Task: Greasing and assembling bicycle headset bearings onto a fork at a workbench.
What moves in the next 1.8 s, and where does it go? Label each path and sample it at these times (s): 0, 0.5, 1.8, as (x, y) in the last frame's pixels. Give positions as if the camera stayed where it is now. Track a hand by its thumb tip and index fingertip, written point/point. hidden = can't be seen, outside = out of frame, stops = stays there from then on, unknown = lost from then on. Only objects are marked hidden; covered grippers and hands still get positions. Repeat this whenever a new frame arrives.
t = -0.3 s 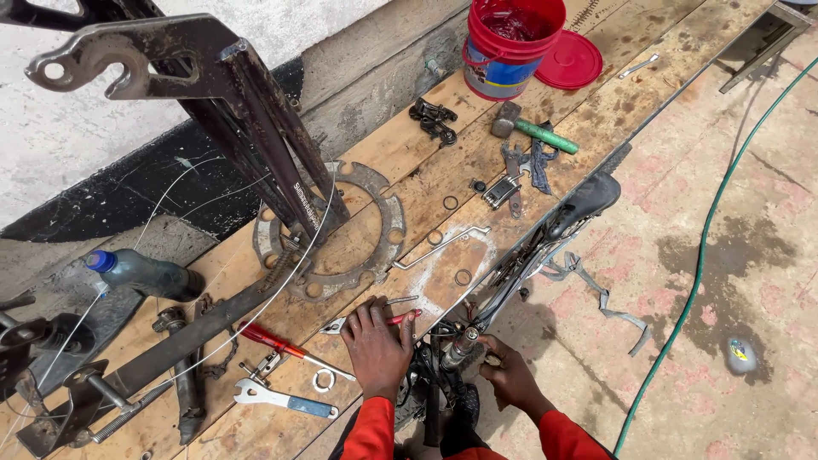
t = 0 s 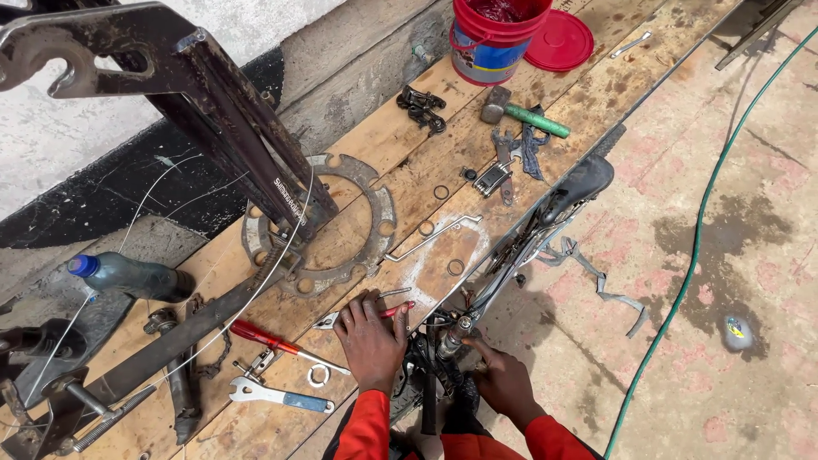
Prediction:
right hand: (481, 373)/(463, 344) (454, 387)/(451, 333) (444, 369)/(449, 360)

